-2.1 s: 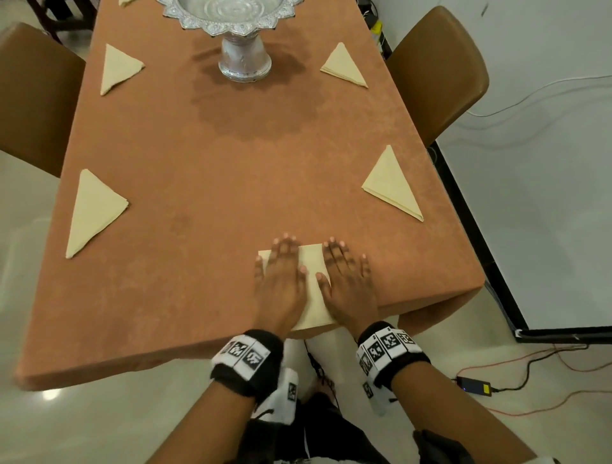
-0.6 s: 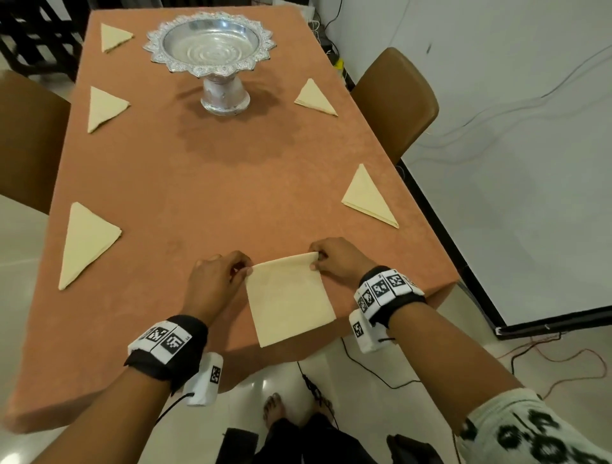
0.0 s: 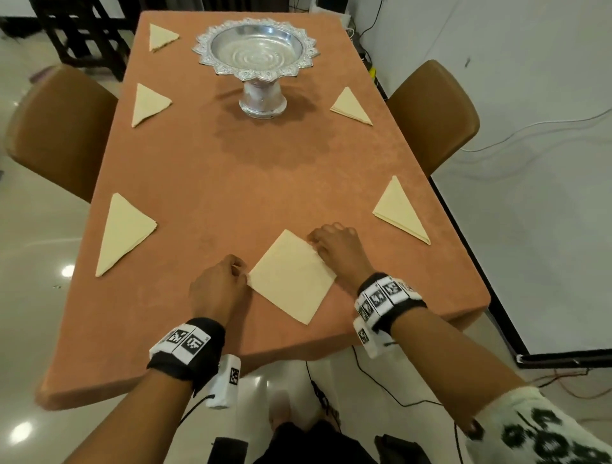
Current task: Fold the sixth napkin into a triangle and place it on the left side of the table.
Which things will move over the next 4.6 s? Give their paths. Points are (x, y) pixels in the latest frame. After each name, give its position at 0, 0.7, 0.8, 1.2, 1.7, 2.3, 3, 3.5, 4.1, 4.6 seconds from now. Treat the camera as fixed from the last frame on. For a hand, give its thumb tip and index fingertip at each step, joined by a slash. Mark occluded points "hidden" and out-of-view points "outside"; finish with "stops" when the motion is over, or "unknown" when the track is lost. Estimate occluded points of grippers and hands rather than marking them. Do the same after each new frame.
pale yellow cloth napkin: (292, 276) (291, 270) (289, 266) (287, 254) (286, 255) (283, 254) (283, 251) (287, 253) (303, 281) (307, 312)
left hand: (240, 274)/(241, 265) (260, 299)/(256, 283) (271, 301)/(264, 281) (256, 272)/(255, 275) (254, 270)/(250, 275) (249, 271)/(246, 273) (241, 287)/(244, 279) (226, 296)/(231, 293) (259, 300)/(260, 295) (274, 347)/(268, 328)
right hand: (316, 243)/(306, 238) (303, 288)/(302, 291) (302, 270)/(301, 271) (296, 240)/(300, 241) (303, 246)/(307, 244) (297, 242)/(304, 236) (332, 271)/(316, 259) (329, 258)/(330, 262) (347, 292)/(338, 286) (326, 324)/(318, 299)

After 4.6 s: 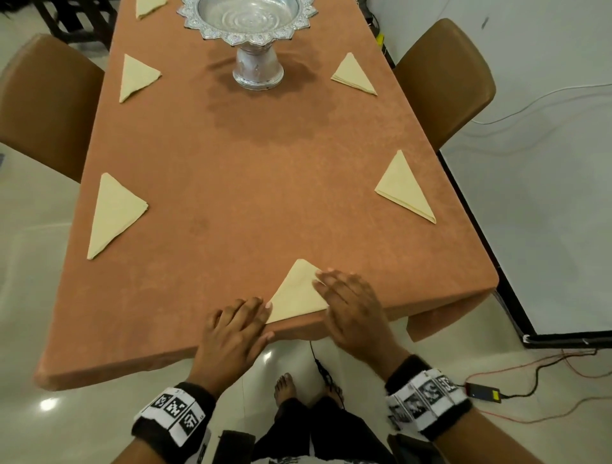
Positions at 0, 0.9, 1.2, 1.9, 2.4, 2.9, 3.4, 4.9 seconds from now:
pale yellow cloth napkin: (300, 295) (312, 295) (312, 295) (322, 293) (428, 227) (593, 147) (544, 4) outside
left hand: (269, 330)/(264, 310) (315, 302)/(308, 278) (270, 303)/(262, 279) (309, 276)/(302, 267) (394, 210)/(394, 204) (524, 170)/(523, 172) (489, 39)/(488, 41) (327, 7)/(325, 4)
right hand: (322, 307)/(314, 281) (340, 287)/(344, 259) (341, 284)/(344, 254) (348, 288)/(351, 275) (429, 240)/(423, 234) (568, 167)/(563, 161) (528, 25)/(528, 20) outside

